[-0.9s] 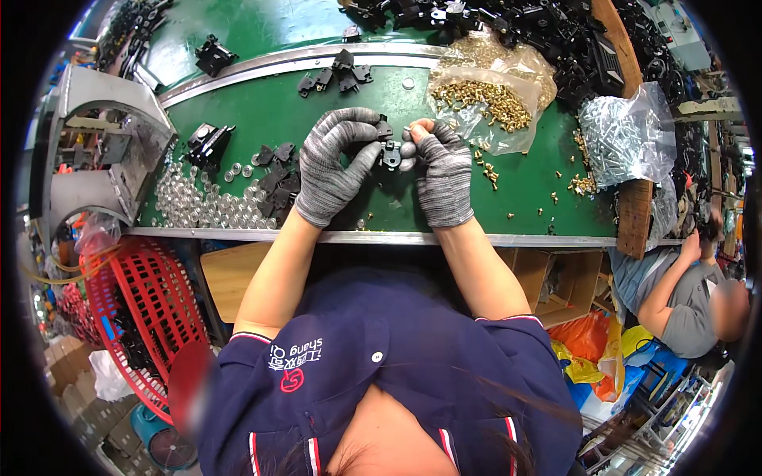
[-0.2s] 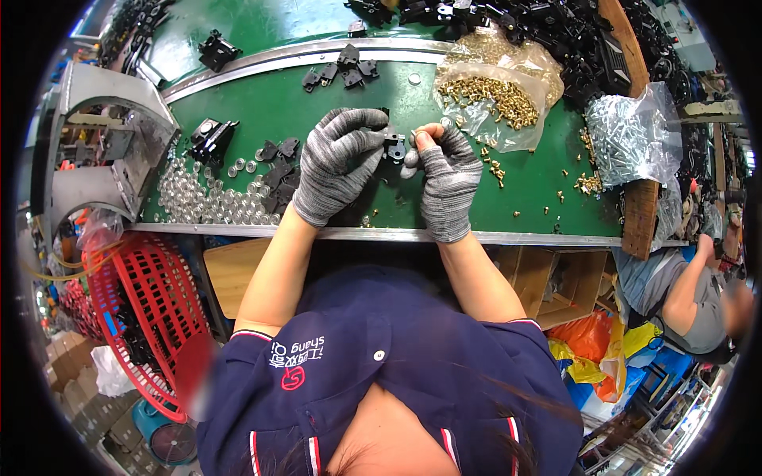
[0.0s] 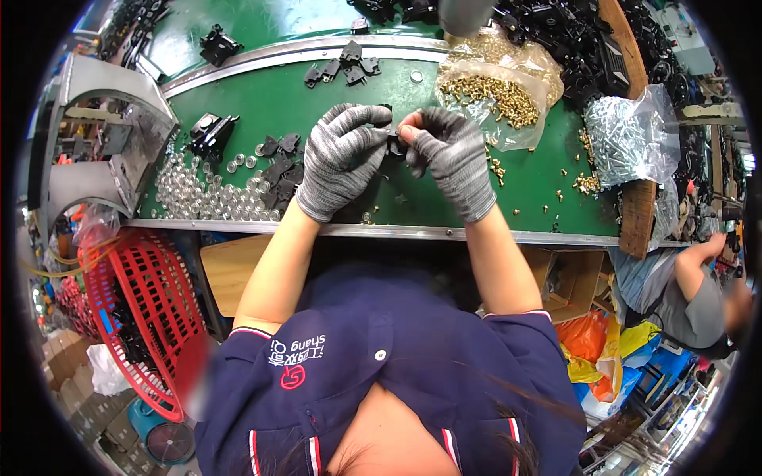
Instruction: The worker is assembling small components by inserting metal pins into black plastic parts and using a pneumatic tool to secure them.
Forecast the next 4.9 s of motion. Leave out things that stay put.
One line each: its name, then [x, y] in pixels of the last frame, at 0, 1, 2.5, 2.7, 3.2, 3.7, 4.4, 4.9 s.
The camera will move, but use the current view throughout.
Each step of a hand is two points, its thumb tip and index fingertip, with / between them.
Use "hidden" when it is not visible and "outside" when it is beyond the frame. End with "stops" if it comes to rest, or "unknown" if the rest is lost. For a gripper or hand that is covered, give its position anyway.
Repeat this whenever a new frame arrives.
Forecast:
right hand: [401, 128]/[398, 132] outside [379, 142]/[385, 131] [380, 139]/[387, 132] [555, 158]/[555, 151] [432, 153]/[439, 141] [404, 138]/[401, 129] [425, 148]/[421, 131]

